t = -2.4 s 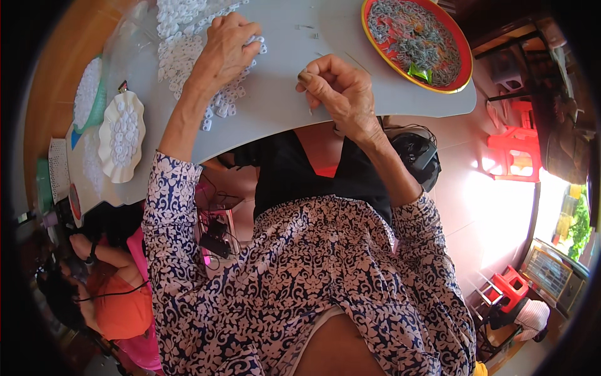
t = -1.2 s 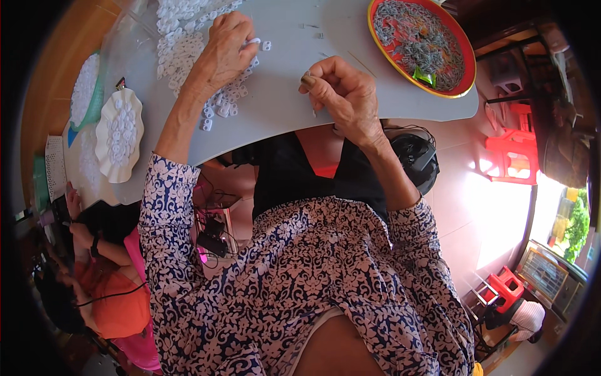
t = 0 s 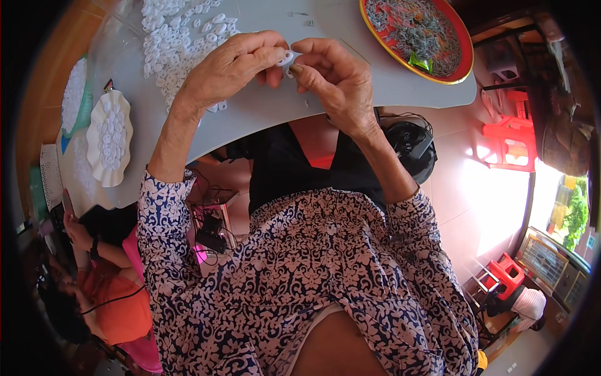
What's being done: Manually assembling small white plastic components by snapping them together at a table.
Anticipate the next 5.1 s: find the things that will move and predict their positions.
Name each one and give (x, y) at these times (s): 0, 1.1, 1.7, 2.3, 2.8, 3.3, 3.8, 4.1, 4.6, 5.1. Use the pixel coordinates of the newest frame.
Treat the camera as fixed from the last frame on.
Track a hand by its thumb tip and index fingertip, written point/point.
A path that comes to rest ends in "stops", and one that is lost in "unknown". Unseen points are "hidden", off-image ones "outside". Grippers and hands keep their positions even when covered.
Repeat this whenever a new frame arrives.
white oval plastic cap: (285, 58) (292, 62) (292, 65) (292, 67) (292, 66) (292, 69) (295, 73) (296, 75) (294, 63) hidden
left hand: (283, 51)/(282, 63) (283, 60)/(282, 75) (283, 61)/(283, 72) (282, 62)/(283, 74) (282, 61)/(280, 76) (281, 62)/(281, 70) (288, 65)/(284, 77) (286, 68)/(282, 83) (293, 69)/(289, 78) (281, 68)/(288, 82)
right hand: (298, 69)/(295, 50) (289, 81)/(288, 58) (293, 82)/(289, 53) (291, 85)/(289, 52) (289, 85)/(289, 59) (288, 82)/(294, 65) (293, 84)/(300, 72) (292, 84)/(299, 78) (303, 66)/(299, 62) outside

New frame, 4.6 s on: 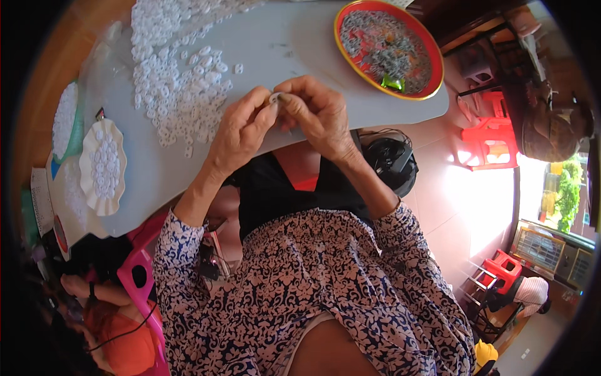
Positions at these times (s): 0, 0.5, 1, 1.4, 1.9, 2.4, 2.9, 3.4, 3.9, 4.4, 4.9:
white plastic base piece with holes: (239, 69) (239, 69) (239, 69) (239, 69) (239, 69) (239, 69) (247, 85) (277, 88) (278, 84) (278, 97) (280, 96)
left hand: (275, 102)/(271, 110) (263, 101)/(270, 114) (258, 104)/(267, 121) (264, 105)/(269, 123) (272, 108)/(273, 119) (231, 89)/(232, 77) (243, 87)/(245, 82) (267, 94)/(269, 93) (267, 86)/(275, 88) (271, 89)/(274, 95) (273, 91)/(276, 100)
right hand: (283, 98)/(280, 95) outside (279, 42)/(276, 40) (277, 43)/(280, 40) (257, 67)/(249, 64) (287, 95)/(286, 87) (285, 93)/(282, 82) (285, 90)/(281, 84) (288, 86)/(282, 80) (288, 86)/(284, 72) (289, 84)/(286, 67)

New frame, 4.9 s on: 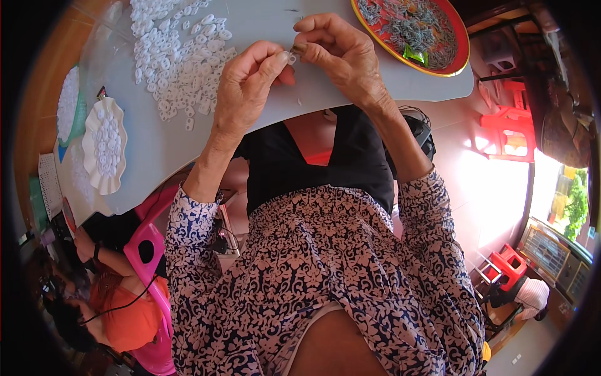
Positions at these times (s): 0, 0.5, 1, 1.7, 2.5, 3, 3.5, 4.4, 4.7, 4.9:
right hand: (302, 47)/(299, 30) (301, 49)/(298, 32) (297, 53)/(293, 51) (297, 51)/(295, 53) (291, 54)/(298, 57) (297, 55)/(301, 55) (300, 46)/(298, 51) (297, 53)/(296, 55) (301, 44)/(295, 45) (297, 52)/(292, 50)

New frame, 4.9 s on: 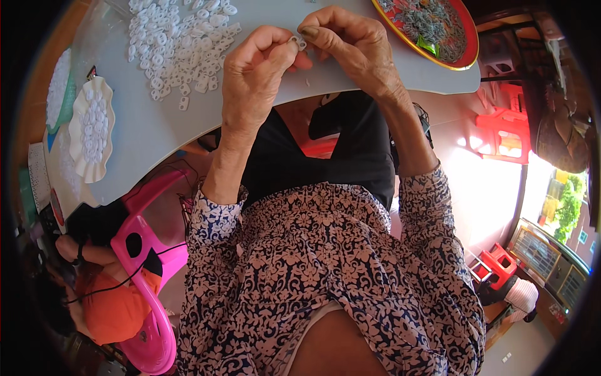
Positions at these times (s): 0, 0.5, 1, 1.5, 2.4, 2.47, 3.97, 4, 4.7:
white plastic base piece with holes: (298, 42) (301, 44) (298, 39) (304, 39) (307, 38) (307, 37) (318, 28) (315, 29) (334, 13)
white oval plastic cap: hidden hidden hidden hidden (227, 9) (229, 10) (298, 17) (297, 17) (286, 25)
left hand: (294, 44)/(301, 45) (297, 46)/(306, 46) (293, 41)/(298, 41) (298, 40)/(306, 40) (224, 9)/outside (225, 12)/(230, 2) (286, 15)/(302, 21) (285, 13)/(301, 20) (281, 28)/(276, 26)
right hand: (308, 31)/(302, 30) (305, 30)/(304, 33) (326, 14)/(313, 27) (310, 28)/(306, 31) (310, 35)/(310, 35) (308, 37)/(308, 36) (325, 21)/(318, 18) (323, 23)/(317, 20) (339, 16)/(334, 4)

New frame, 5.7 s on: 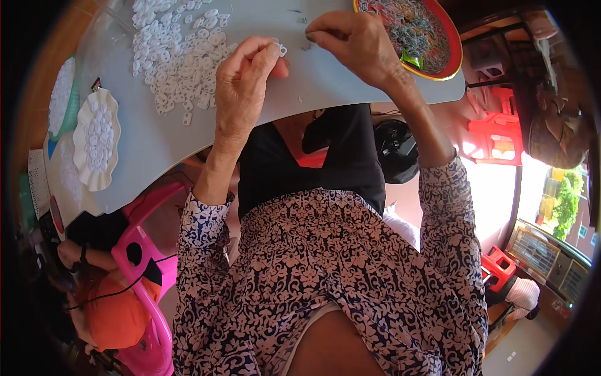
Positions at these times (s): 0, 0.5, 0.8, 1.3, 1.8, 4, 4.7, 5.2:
white plastic base piece with holes: (280, 49) (278, 49) (290, 62) (301, 63) (304, 67) (308, 61) (312, 52) (314, 54)
white oval plastic cap: (273, 40) (273, 40) (273, 40) (273, 40) (273, 40) (273, 40) (287, 42) (304, 42)
small metal spring: (303, 20) (303, 42) (303, 55) (309, 58) (307, 61) hidden hidden hidden
left hand: (275, 48)/(282, 50) (271, 47)/(279, 51) (283, 58)/(290, 63) (295, 58)/(302, 67) (302, 59)/(306, 68) (301, 70)/(303, 69) (285, 51)/(277, 45) (288, 36)/(300, 43)
right hand: (318, 34)/(315, 29) (312, 45)/(311, 42) (311, 58)/(309, 51) (317, 54)/(311, 43) (317, 58)/(314, 45) (315, 59)/(310, 60) (316, 54)/(308, 52) (318, 51)/(313, 36)

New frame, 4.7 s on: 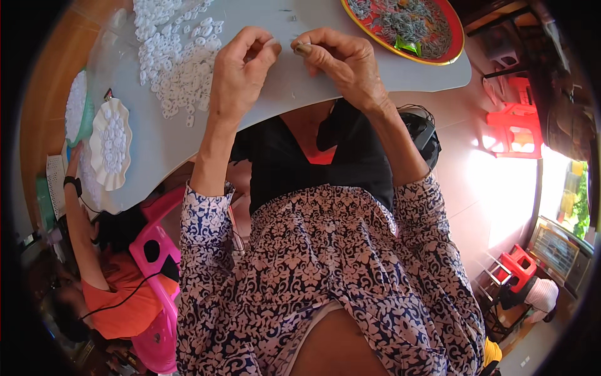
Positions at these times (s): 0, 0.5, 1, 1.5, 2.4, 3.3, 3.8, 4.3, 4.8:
white oval plastic cap: (276, 42) (288, 40) (293, 41) (295, 41) (296, 48) (299, 51) (295, 56) (298, 53) hidden
left hand: (275, 51)/(267, 47) (272, 37)/(287, 42) (283, 36)/(290, 50) (286, 38)/(292, 55) (286, 41)/(289, 53) (287, 43)/(288, 60) (287, 50)/(292, 62) (291, 56)/(293, 65) (290, 72)/(293, 83)
right hand: (301, 51)/(296, 50) (303, 48)/(298, 34) (303, 51)/(299, 33) (302, 51)/(297, 33) (292, 67)/(294, 43) (295, 63)/(302, 52) (294, 68)/(297, 56) (300, 58)/(299, 52) outside

